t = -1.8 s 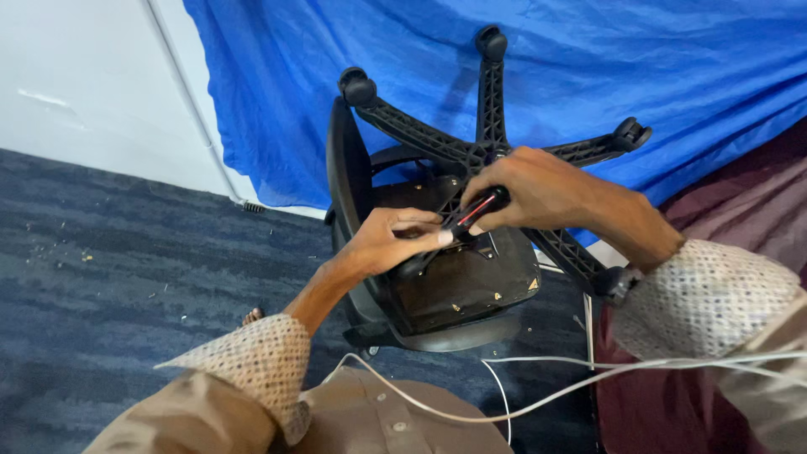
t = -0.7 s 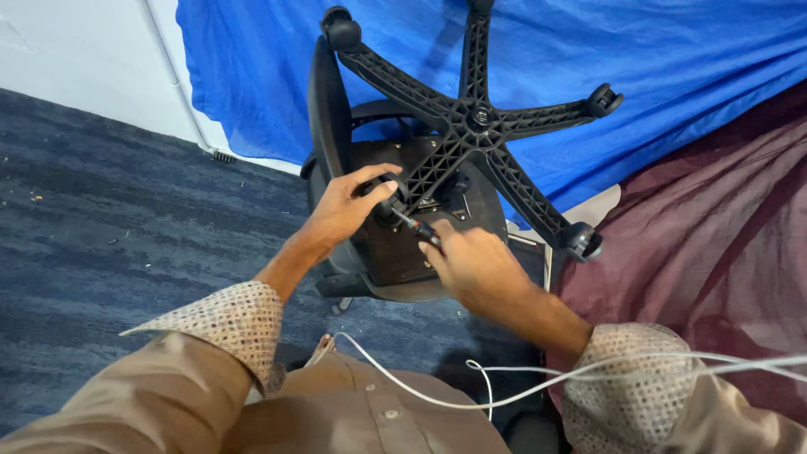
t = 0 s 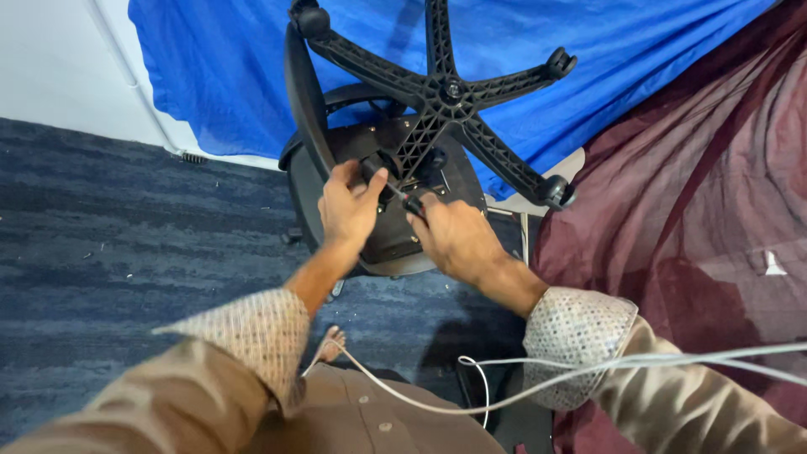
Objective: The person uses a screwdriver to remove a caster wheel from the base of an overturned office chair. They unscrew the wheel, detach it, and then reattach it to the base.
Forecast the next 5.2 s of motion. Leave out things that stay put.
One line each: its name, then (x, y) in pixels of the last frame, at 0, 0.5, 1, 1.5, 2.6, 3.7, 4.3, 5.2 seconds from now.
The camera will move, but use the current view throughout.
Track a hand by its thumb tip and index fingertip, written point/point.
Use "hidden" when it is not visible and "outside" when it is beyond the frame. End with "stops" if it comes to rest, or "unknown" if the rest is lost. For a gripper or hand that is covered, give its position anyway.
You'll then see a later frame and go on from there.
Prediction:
black caster wheel: (377, 172) (368, 170) (368, 170) (368, 170) (359, 169) (366, 174) (367, 176) (379, 175)
left hand: (384, 169)/(355, 161) (393, 198)/(403, 197) (402, 201)/(412, 196) (378, 187)/(345, 187) (365, 169)/(353, 186) (366, 166)/(349, 182) (367, 167)/(350, 180) (386, 177)/(366, 168)
right hand: (413, 220)/(427, 212) (409, 202)/(416, 242) (415, 209)/(407, 239) (418, 226)/(433, 214) (415, 201)/(398, 226) (413, 205)/(402, 232) (414, 206)/(405, 234) (413, 225)/(427, 196)

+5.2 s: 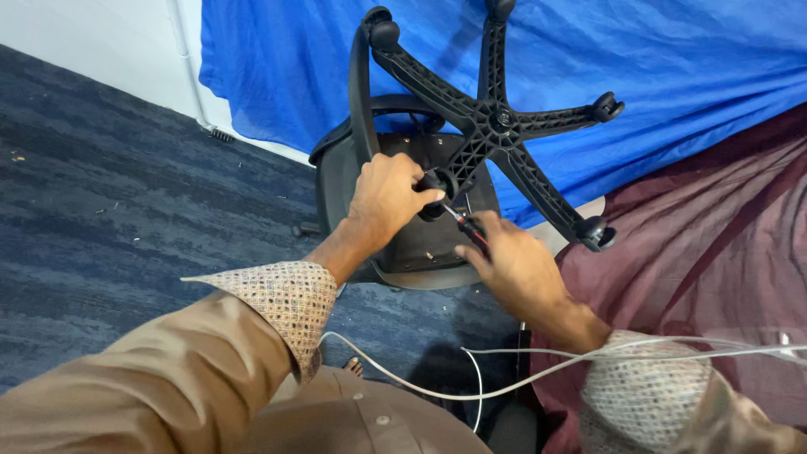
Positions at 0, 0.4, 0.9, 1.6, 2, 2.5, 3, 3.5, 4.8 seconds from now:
left hand: (439, 196)/(419, 183) (439, 210)/(442, 189) (436, 216)/(440, 192) (438, 213)/(435, 191) (439, 207)/(440, 189) (439, 211)/(453, 168) (439, 216)/(442, 180) (452, 210)/(457, 184) (458, 189)/(451, 182)
right hand: (461, 248)/(478, 222) (478, 227)/(462, 250) (478, 222)/(455, 247) (480, 226)/(462, 252) (473, 233)/(462, 241) (465, 239)/(471, 220) (477, 253)/(483, 226) (471, 246)/(478, 247) (465, 254)/(481, 231)

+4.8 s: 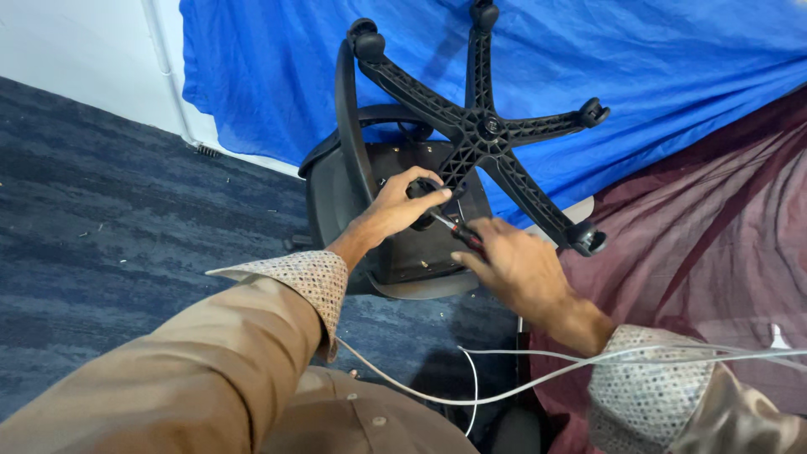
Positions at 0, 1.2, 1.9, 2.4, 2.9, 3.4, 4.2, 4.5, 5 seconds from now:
red and black screwdriver: (464, 235) (465, 230) (462, 246) (465, 239) (471, 246) (473, 241) (471, 250) (471, 246) (468, 243)
left hand: (450, 194)/(443, 187) (400, 189)/(395, 203) (450, 220)/(448, 227) (468, 221)/(465, 228) (468, 224)/(470, 224) (466, 223)/(474, 221) (471, 223)/(466, 229) (471, 224)/(462, 236) (470, 222)/(456, 237)
right hand: (461, 258)/(476, 234) (458, 242)/(474, 221) (455, 265)/(476, 239) (471, 244)/(469, 267) (482, 236)/(465, 265) (474, 241)/(465, 262) (477, 233)/(457, 266) (465, 260)/(474, 242) (469, 259)/(484, 248)

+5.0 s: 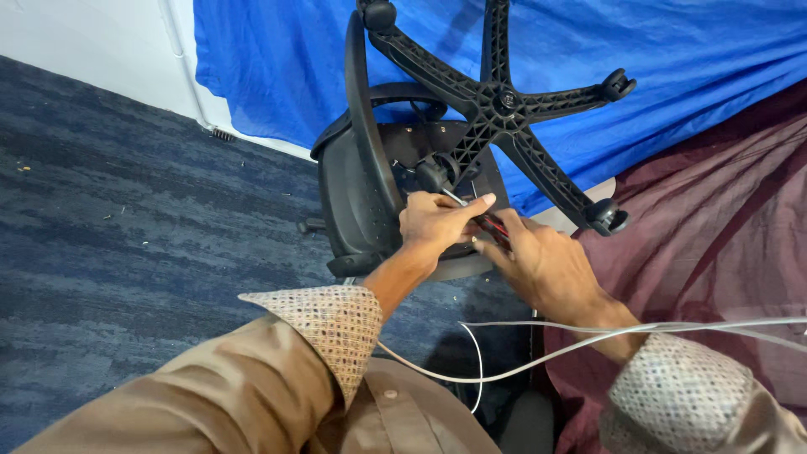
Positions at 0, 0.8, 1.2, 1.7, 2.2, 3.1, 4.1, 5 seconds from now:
red and black screwdriver: (484, 222) (488, 225) (487, 225) (489, 226) (491, 233) (493, 227) (483, 224) (459, 200)
left hand: (487, 201)/(472, 216) (483, 201)/(488, 206) (489, 209)/(470, 224) (492, 207)/(485, 214) (485, 208)/(483, 208) (493, 214)/(475, 229) (483, 206)/(482, 206) (456, 180)/(457, 187)
right hand: (485, 238)/(500, 228) (498, 222)/(494, 251) (485, 240)/(502, 229) (495, 233)/(497, 247) (499, 225)/(480, 250) (493, 248)/(508, 227) (488, 219)/(487, 243) (457, 218)/(464, 208)

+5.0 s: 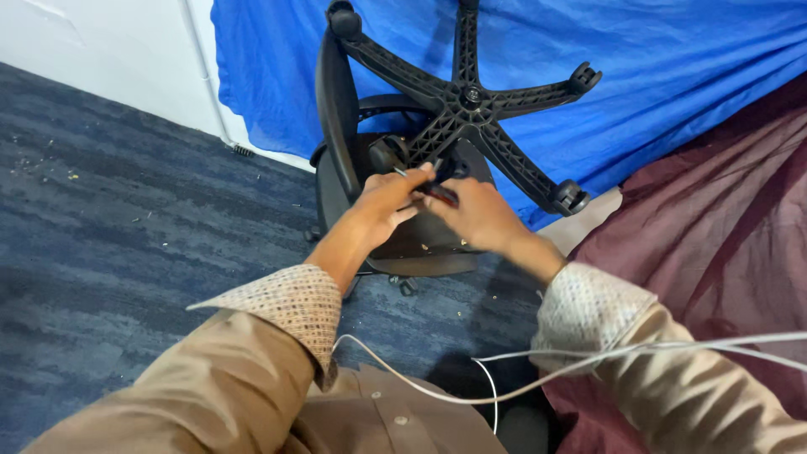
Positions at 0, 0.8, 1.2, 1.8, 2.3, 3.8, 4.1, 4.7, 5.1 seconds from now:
red and black screwdriver: (431, 189) (432, 183) (439, 195) (451, 200) (441, 193) (450, 194) (450, 194) (450, 199) (447, 187)
left hand: (428, 170)/(430, 178) (416, 170)/(424, 161) (441, 184)/(427, 203) (450, 187)/(438, 204) (441, 175)/(440, 188) (445, 180)/(454, 182) (444, 176)/(449, 184) (437, 178)/(446, 180) (435, 159)/(451, 175)
right hand: (427, 205)/(437, 197) (431, 170)/(440, 199) (433, 208)/(452, 199) (441, 212)/(465, 210) (427, 215)/(459, 214) (444, 198)/(450, 215) (451, 189)/(464, 202) (449, 181)/(438, 224) (443, 197)/(454, 195)

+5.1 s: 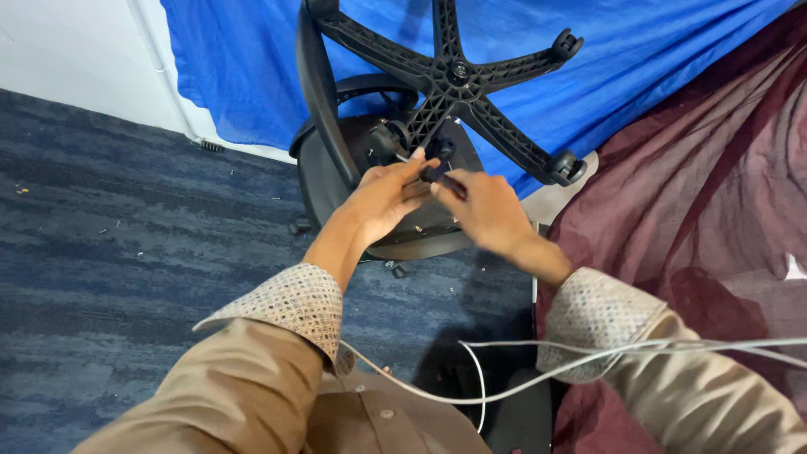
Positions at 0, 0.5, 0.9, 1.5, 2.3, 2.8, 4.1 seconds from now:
left hand: (420, 149)/(438, 163) (425, 161)/(411, 178) (425, 159)/(425, 170) (429, 166)/(431, 173) (424, 168)/(410, 184) (422, 163)/(425, 165) (426, 165)/(422, 174)
right hand: (432, 188)/(443, 184) (438, 193)/(454, 179) (440, 172)/(445, 199) (443, 172)/(433, 211) (426, 213)/(446, 186) (432, 175)/(437, 198) (435, 174)/(447, 207)

